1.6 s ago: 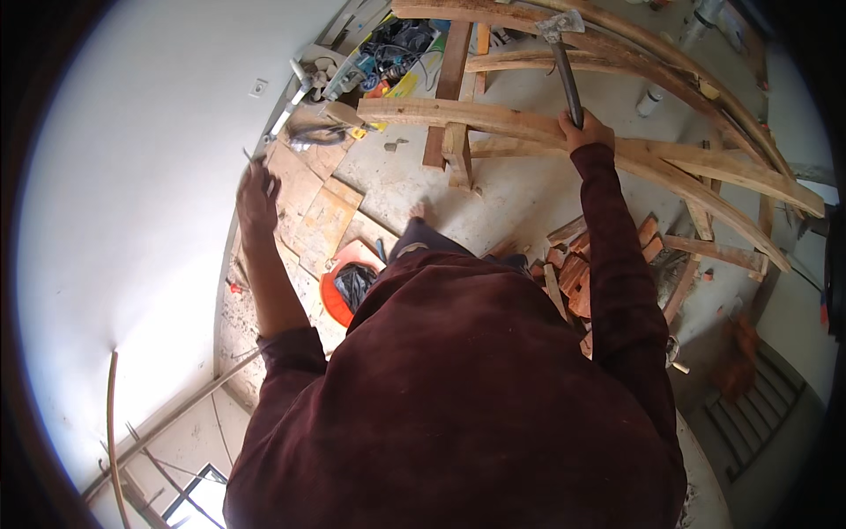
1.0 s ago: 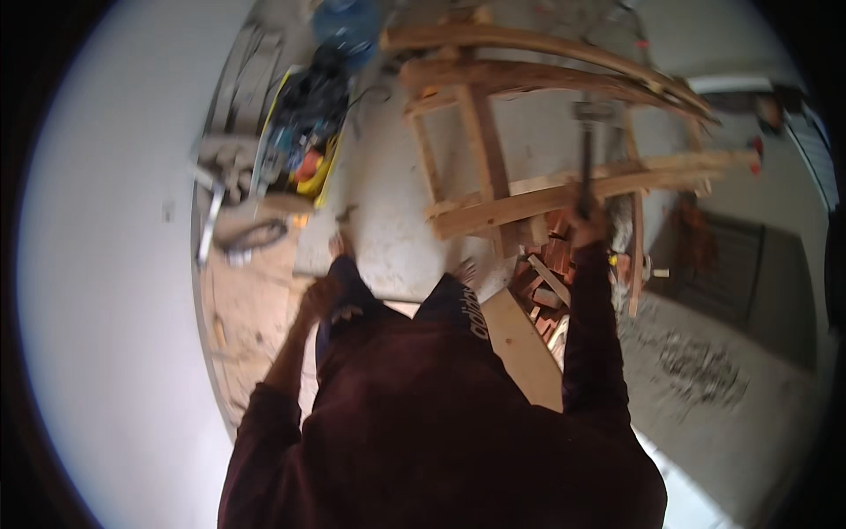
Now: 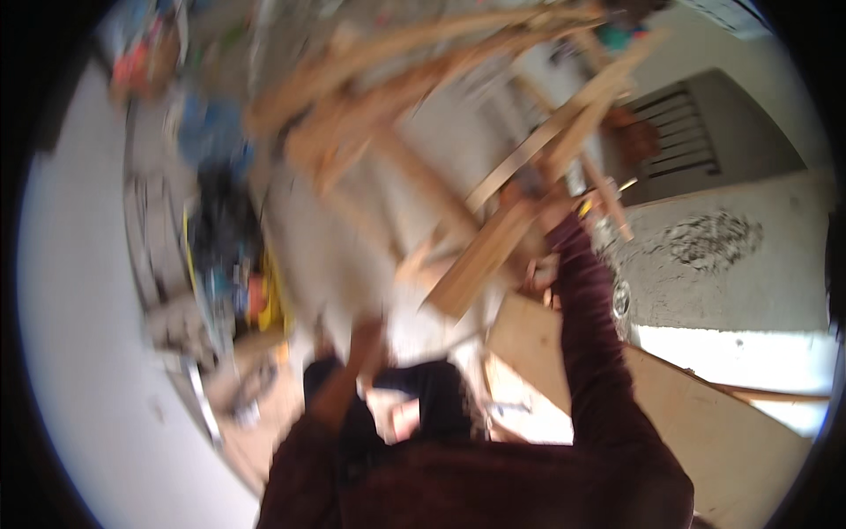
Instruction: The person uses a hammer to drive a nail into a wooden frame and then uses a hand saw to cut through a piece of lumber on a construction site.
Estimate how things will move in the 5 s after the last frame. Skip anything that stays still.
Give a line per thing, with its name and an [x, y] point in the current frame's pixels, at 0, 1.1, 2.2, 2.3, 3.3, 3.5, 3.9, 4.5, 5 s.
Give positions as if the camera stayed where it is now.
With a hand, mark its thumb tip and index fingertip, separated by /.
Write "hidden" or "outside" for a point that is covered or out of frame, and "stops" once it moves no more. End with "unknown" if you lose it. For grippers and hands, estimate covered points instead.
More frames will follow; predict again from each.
hatchet-style hammer with dark handle: [531, 183] hidden [451, 270] [445, 269] [412, 237] [422, 240] [409, 229] [420, 253] [437, 252]
metal nail: hidden [420, 232] [412, 249] [412, 251] [413, 248] [414, 249] [414, 248] hidden hidden
left hand: [390, 316]/[385, 314] [428, 232]/[434, 236] [432, 241]/[438, 245] [433, 242]/[439, 246] [440, 244]/[445, 247] [441, 245]/[446, 248] [442, 245]/[446, 246] [430, 266]/[401, 254] [437, 270]/[447, 259]
right hand: [527, 194]/[535, 165] [548, 188]/[545, 174] [439, 334]/[460, 322] [438, 328]/[458, 319] [429, 279]/[437, 272] [441, 277]/[449, 271] [425, 272]/[433, 263] [438, 290]/[450, 281] [452, 293]/[461, 287]

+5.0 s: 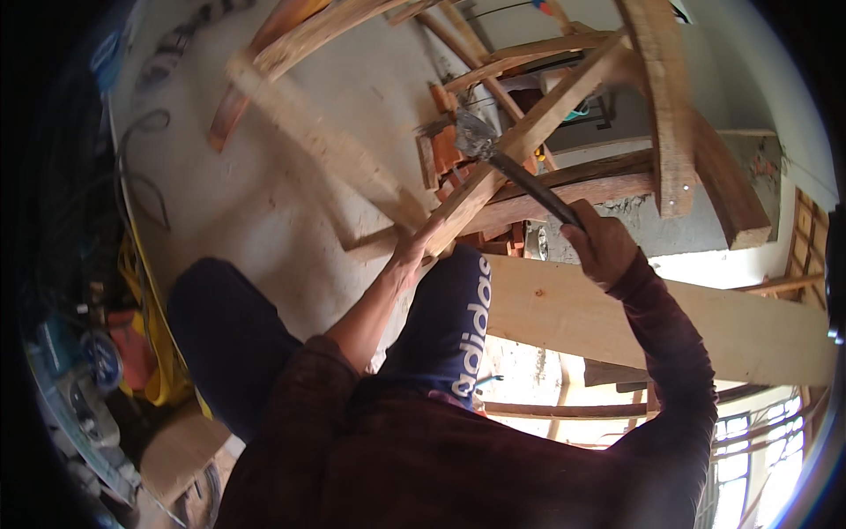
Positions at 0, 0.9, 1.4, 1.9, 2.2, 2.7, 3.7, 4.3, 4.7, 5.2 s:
hatchet-style hammer with dark handle: [516, 172] [574, 78] [562, 121] [542, 132] [582, 17] [644, 29] outside outside [557, 65] [538, 79]
right hand: [564, 228]/[570, 217] [603, 152]/[578, 153] [568, 192]/[569, 176] [558, 216]/[560, 202] [589, 150]/[579, 153] [617, 136]/[590, 145] [575, 120]/[565, 139] [639, 102]/[604, 103] [591, 157]/[581, 157] [587, 177]/[582, 170]

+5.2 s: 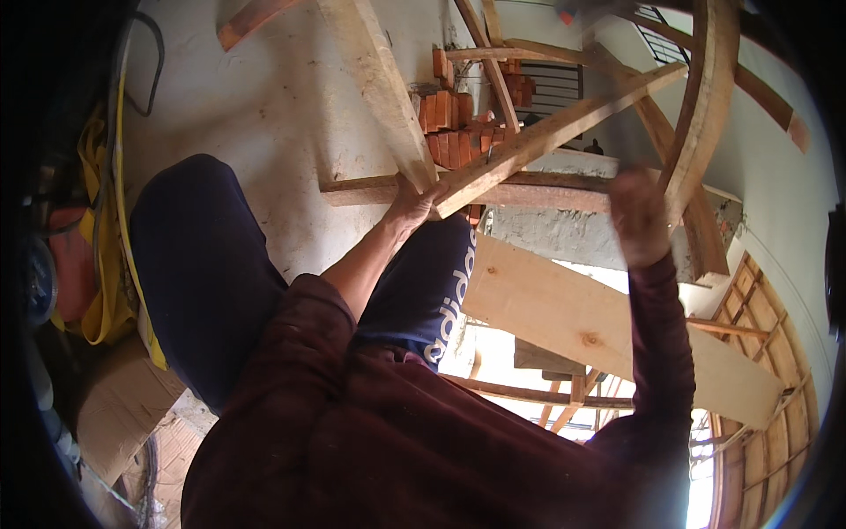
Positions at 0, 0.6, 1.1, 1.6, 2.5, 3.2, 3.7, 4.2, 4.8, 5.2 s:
hatchet-style hammer with dark handle: [619, 99] [758, 120] [753, 113] [738, 106] [562, 124] [765, 180] [769, 176] [773, 179] [730, 183] [743, 140]
right hand: [630, 187]/[618, 179] [725, 175]/[692, 142] [692, 155]/[669, 144] [718, 161]/[668, 147] [599, 198]/[591, 203] [730, 176]/[687, 160] [723, 179]/[685, 158] [727, 181]/[687, 174] [626, 215]/[620, 197] [726, 188]/[678, 176]

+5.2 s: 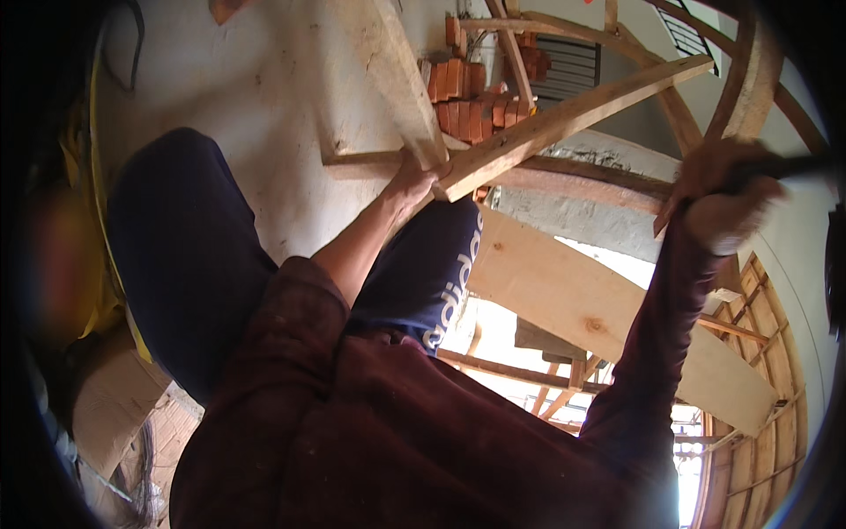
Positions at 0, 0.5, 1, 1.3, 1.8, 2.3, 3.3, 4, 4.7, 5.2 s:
hatchet-style hammer with dark handle: [789, 165] [770, 146] [728, 111] [549, 180] [550, 180] [538, 182] [561, 290] [722, 195] [655, 193] [520, 337]
left hand: [467, 174]/[429, 144] [455, 171]/[421, 145] [452, 169]/[427, 142] [453, 175]/[423, 150] [456, 173]/[424, 148] [453, 173]/[424, 151] [436, 169]/[423, 151] [382, 174]/[364, 164] [666, 276]/[693, 214] [661, 270]/[684, 218]
right hand: [766, 212]/[717, 188] [754, 193]/[710, 167] [713, 184]/[676, 170] [578, 221]/[583, 230] [582, 222]/[587, 232] [580, 231]/[581, 236] [527, 304]/[507, 316] [690, 227]/[683, 200] [648, 239]/[639, 222] [520, 355]/[513, 364]

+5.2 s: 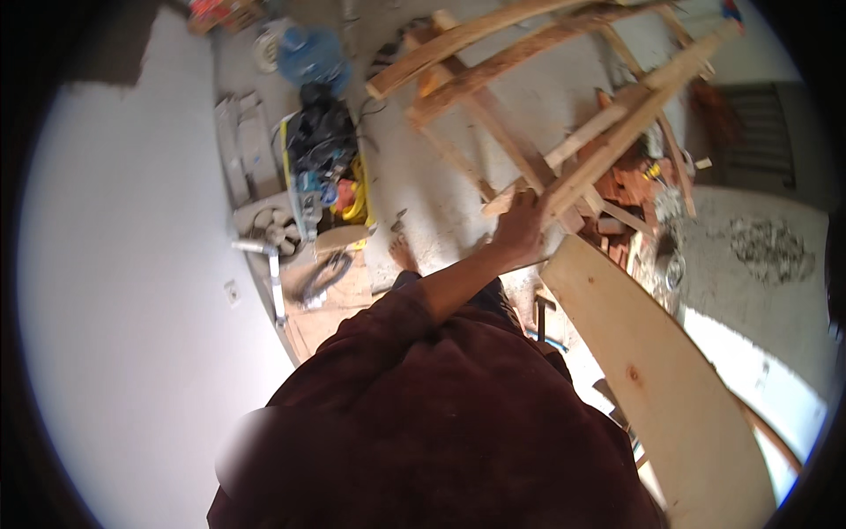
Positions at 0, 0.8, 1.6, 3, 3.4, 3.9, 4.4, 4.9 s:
hatchet-style hammer with dark handle: [542, 321] [415, 246] hidden hidden hidden hidden hidden hidden
hand saw with yellow and black handle: [652, 169] [652, 169] [652, 169] [652, 169] [651, 177] [738, 200] [740, 158] [735, 152]
left hand: [540, 236]/[547, 193] [427, 260]/[428, 257] [356, 227]/[356, 225] [602, 140]/[589, 109] [603, 146]/[590, 112] [610, 134]/[593, 97] [714, 13]/outside [707, 29]/[696, 18]
right hand: [533, 332]/[531, 340] [439, 288]/[434, 280] [493, 328]/[497, 327] [620, 181]/[637, 196] [621, 174]/[634, 183] [722, 229]/[713, 218] [716, 188]/[707, 181] [709, 172]/[701, 168]

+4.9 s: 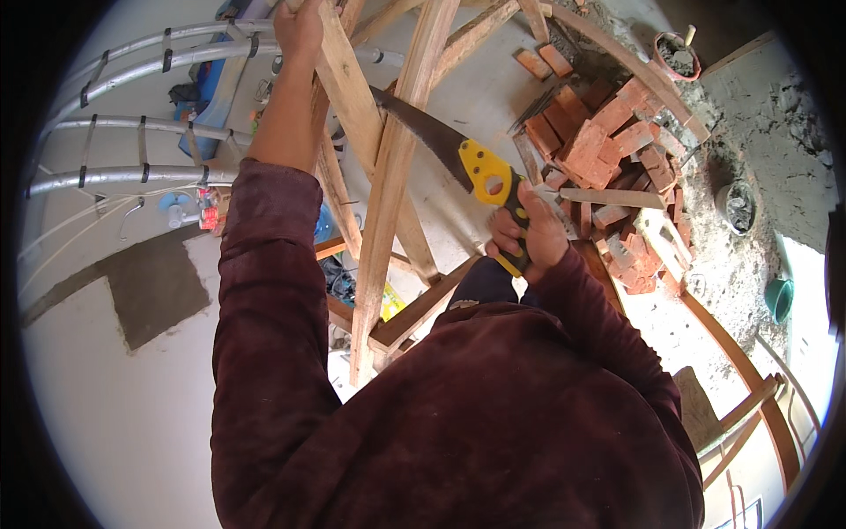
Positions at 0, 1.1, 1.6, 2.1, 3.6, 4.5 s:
hand saw with yellow and black handle: [471, 159] [443, 110] [387, 106] [376, 103] [438, 78] [346, 278]
left hand: outside outside outside [312, 80]/[290, 62] outside [361, 134]/[414, 118]
right hand: [526, 184]/[498, 202] [522, 147]/[501, 170] [523, 112]/[493, 148] [489, 96]/[473, 121] [544, 91]/[520, 121] [444, 319]/[448, 295]

